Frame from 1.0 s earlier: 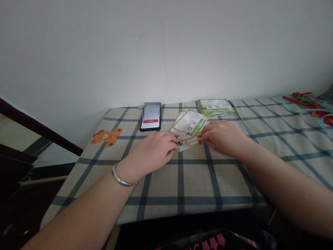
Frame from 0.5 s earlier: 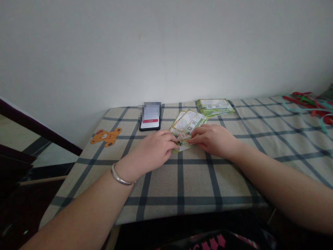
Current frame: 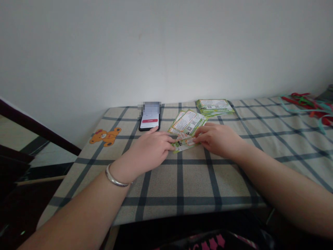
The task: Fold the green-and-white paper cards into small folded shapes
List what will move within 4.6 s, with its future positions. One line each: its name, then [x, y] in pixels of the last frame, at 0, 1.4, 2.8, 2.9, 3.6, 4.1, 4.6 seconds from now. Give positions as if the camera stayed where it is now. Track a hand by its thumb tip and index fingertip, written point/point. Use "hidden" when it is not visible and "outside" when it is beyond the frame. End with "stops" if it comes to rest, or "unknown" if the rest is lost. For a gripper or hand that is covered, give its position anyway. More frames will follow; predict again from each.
folded green-and-white paper card: [184, 142] [182, 145] [183, 136] [184, 136] [182, 134] [184, 139] [182, 139]
left hand: [167, 148]/[175, 152] [175, 149]/[178, 136] [177, 141]/[179, 142] [176, 141]/[178, 142] [173, 140]/[176, 140] [179, 148]/[183, 145] [179, 148]/[179, 148]
right hand: [202, 141]/[196, 144] [191, 142]/[189, 141] [194, 138]/[190, 138] [194, 137]/[190, 137] [192, 144]/[189, 144] [186, 149]/[187, 147] [185, 151]/[187, 146]

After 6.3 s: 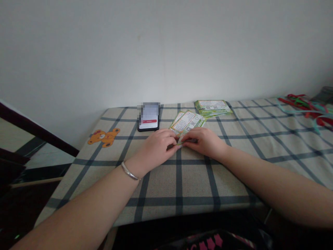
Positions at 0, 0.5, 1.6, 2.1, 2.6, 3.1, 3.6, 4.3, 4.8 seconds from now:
left hand: [180, 147]/[176, 150] [175, 145]/[174, 148] [177, 145]/[171, 147] [176, 145]/[182, 146] [175, 147]/[179, 148] [174, 148]/[179, 147] [173, 147]/[178, 148] [167, 148]/[173, 151] [167, 149]/[171, 152]
right hand: [185, 143]/[182, 143] [190, 139]/[188, 141] [189, 140]/[187, 142] [188, 140]/[186, 141] [194, 139]/[190, 140] [189, 144]/[181, 147] [188, 145]/[184, 147] [197, 143]/[192, 146] [202, 141]/[196, 145]

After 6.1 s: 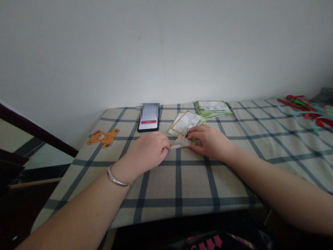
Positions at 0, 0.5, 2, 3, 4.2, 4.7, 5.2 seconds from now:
left hand: [166, 147]/[169, 152] [175, 150]/[178, 142] [177, 149]/[180, 142] [174, 143]/[172, 142] [176, 144]/[178, 141] [176, 143]/[178, 144] [178, 146]/[178, 149]

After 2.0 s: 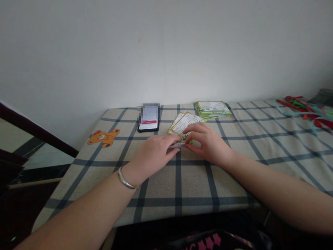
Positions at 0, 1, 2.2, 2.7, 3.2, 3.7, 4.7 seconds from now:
left hand: [177, 149]/[180, 142] [174, 143]/[172, 142] [176, 144]/[178, 141] [177, 144]/[178, 144] [179, 146]/[179, 149] stops
right hand: [186, 145]/[186, 145] [188, 141]/[188, 142] [189, 139]/[189, 140] [188, 140]/[187, 139] [187, 142]/[186, 142] stops

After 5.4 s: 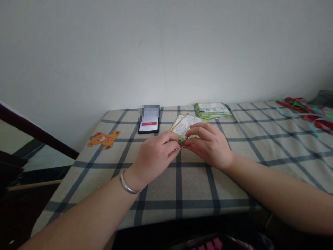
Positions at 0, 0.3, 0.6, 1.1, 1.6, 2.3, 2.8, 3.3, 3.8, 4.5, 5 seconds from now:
folded green-and-white paper card: [182, 140] [181, 140] [182, 140] [180, 144] [179, 139] [182, 136] [182, 133] [175, 135] [174, 135] [175, 138] [175, 139]
left hand: [178, 147]/[177, 149] [177, 147]/[177, 149] [177, 146]/[177, 147] [177, 147]/[175, 147] [175, 145]/[171, 147] [175, 145]/[171, 150] [172, 144]/[168, 148] [173, 146]/[168, 151] [178, 148]/[175, 148] [177, 147]/[183, 143] [170, 142]/[171, 130]
right hand: [186, 145]/[186, 145] [188, 141]/[187, 142] [187, 142]/[189, 143] [186, 144]/[185, 144] [189, 139]/[186, 141] [193, 131]/[194, 137] [193, 132]/[194, 129] [184, 148]/[177, 141] [182, 152]/[176, 143] [187, 141]/[187, 141] [188, 140]/[187, 140]

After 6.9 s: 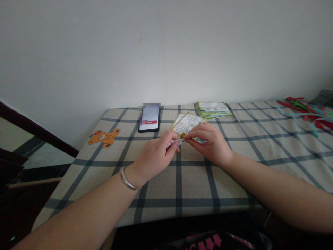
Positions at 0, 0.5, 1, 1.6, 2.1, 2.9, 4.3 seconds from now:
left hand: [177, 144]/[178, 143] [179, 146]/[176, 148] [178, 145]/[176, 147] [178, 146]/[174, 149] [177, 145]/[174, 146] [178, 146]/[176, 143] [175, 144]/[174, 142]
right hand: [187, 140]/[185, 140] [188, 141]/[187, 143] [187, 143]/[187, 144] [187, 141]/[189, 145] [186, 142]/[189, 143] [185, 144]/[187, 147] [189, 140]/[193, 142]

